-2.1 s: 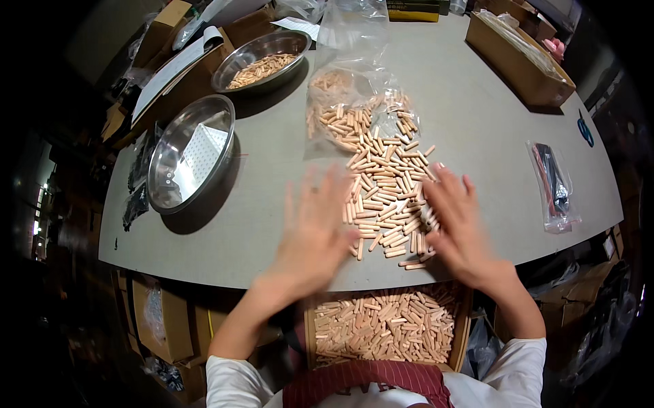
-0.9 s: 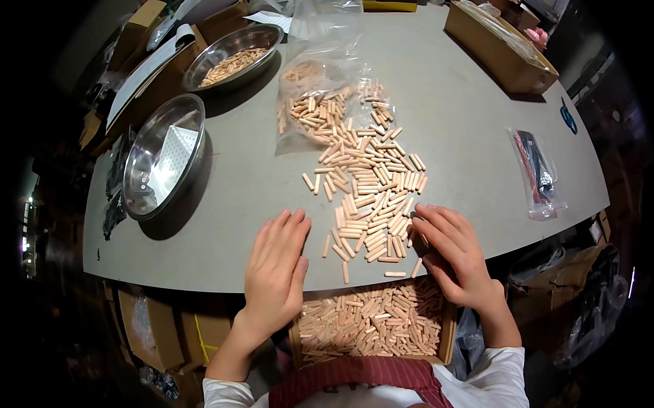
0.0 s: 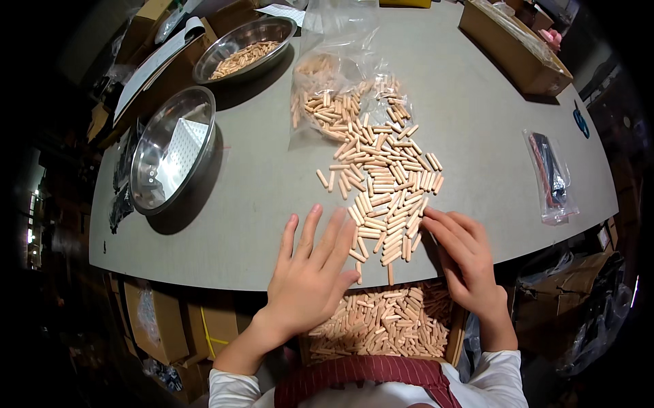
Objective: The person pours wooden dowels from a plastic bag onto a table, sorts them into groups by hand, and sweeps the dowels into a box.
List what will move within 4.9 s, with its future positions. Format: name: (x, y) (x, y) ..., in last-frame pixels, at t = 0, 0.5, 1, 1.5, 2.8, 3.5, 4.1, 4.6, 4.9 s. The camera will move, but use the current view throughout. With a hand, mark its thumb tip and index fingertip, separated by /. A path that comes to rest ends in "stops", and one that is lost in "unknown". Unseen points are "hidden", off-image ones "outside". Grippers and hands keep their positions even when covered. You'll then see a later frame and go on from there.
pile of wooden dowels: (386, 199) (388, 198) (386, 193) (387, 192) (387, 195) (387, 166) (385, 191) (389, 203) (392, 207)
left hand: (349, 270)/(348, 224) (330, 259)/(342, 225) (334, 284)/(357, 275) (352, 266)/(375, 245) (331, 241)/(352, 198) (342, 252)/(344, 200) (375, 275)/(376, 202) (356, 245)/(328, 170) (372, 265)/(374, 189)
right hand: (449, 256)/(431, 224) (454, 249)/(437, 219) (448, 278)/(426, 265) (436, 260)/(419, 240) (445, 247)/(426, 209) (451, 229)/(445, 194) (399, 287)/(409, 211) (436, 213)/(430, 169) (428, 227)/(409, 191)

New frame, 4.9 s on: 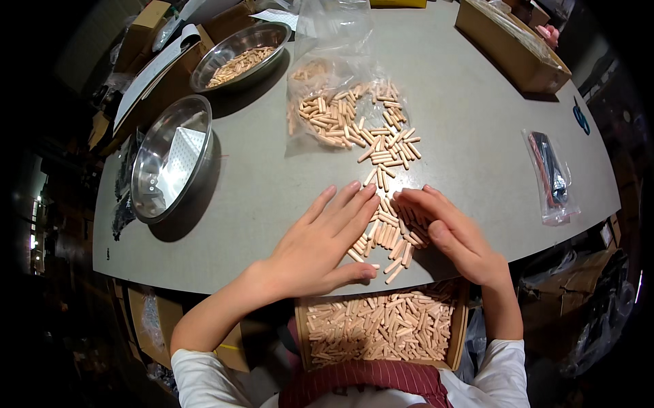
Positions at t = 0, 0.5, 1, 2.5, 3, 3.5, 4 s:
pile of wooden dowels: (388, 212) (386, 217) (391, 239) (386, 260) (376, 271) (388, 151) (380, 164)
left hand: (370, 270)/(371, 194) (351, 272)/(351, 215) (365, 305)/(361, 237) (334, 253)/(355, 223) (329, 247)/(349, 205) (345, 257)/(331, 192) (379, 207)/(372, 137)
right hand: (425, 231)/(405, 195) (448, 250)/(431, 216) (455, 258)/(429, 226) (444, 239)/(429, 204) (403, 271)/(381, 232) (440, 204)/(442, 160) (384, 195)/(384, 138)

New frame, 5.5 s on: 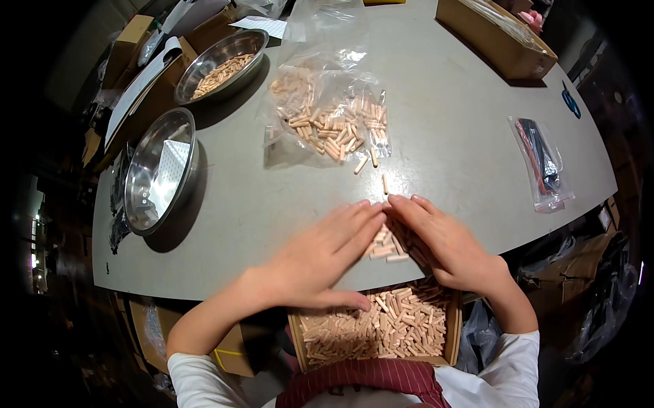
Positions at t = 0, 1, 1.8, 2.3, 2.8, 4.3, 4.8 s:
pile of wooden dowels: (388, 240) (371, 261) (344, 144) (306, 98) (323, 126) (367, 240) (367, 234)
clear plastic bag: (325, 94) (325, 94) (325, 94) (300, 56) (307, 66) (322, 74) (322, 74)
left hand: (368, 302)/(376, 212) (330, 332)/(335, 266) (332, 255)/(325, 196) (281, 106)/(272, 90) (284, 115)/(281, 97) (363, 308)/(347, 229) (298, 206)/(320, 179)
right hand: (423, 244)/(397, 195) (447, 290)/(415, 275) (410, 239)/(390, 197) (296, 106)/(300, 91) (320, 148)/(321, 125) (390, 304)/(392, 235) (407, 200)/(392, 157)

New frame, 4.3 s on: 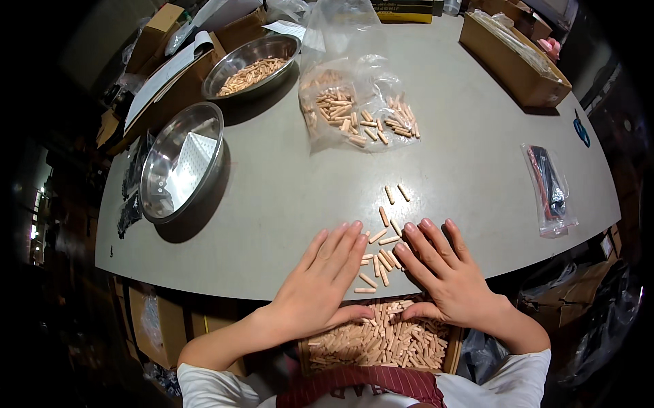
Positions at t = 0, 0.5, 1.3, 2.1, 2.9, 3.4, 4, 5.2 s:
pile of wooden dowels: (382, 253) (385, 247) (388, 244) (388, 244) (388, 244) (388, 245) (390, 249) (386, 328)
left hand: (372, 318)/(365, 240) (324, 214)/(343, 190) (342, 235)/(347, 207) (345, 234)/(357, 197) (355, 244)/(370, 198) (352, 221)/(364, 182) (421, 231)/(441, 220) (363, 365)/(389, 345)
right hand: (399, 316)/(406, 249) (426, 218)/(413, 176) (454, 212)/(449, 181) (454, 217)/(447, 177) (409, 240)/(415, 197) (454, 214)/(448, 175) (459, 204)/(450, 185) (419, 354)/(396, 338)

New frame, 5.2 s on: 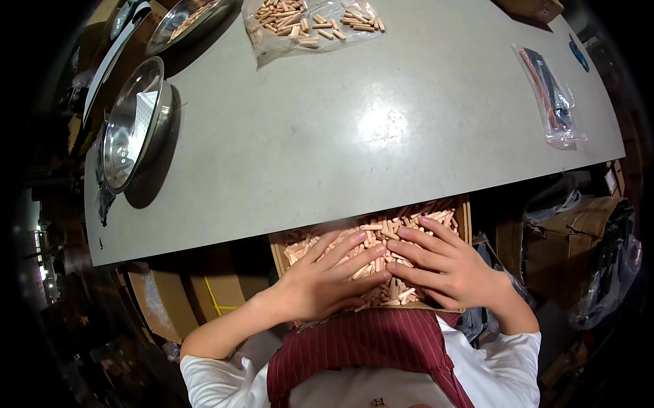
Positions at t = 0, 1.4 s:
left hand: (359, 302)/(385, 275) (367, 295)/(352, 234)
right hand: (421, 284)/(391, 266) (419, 313)/(392, 295)

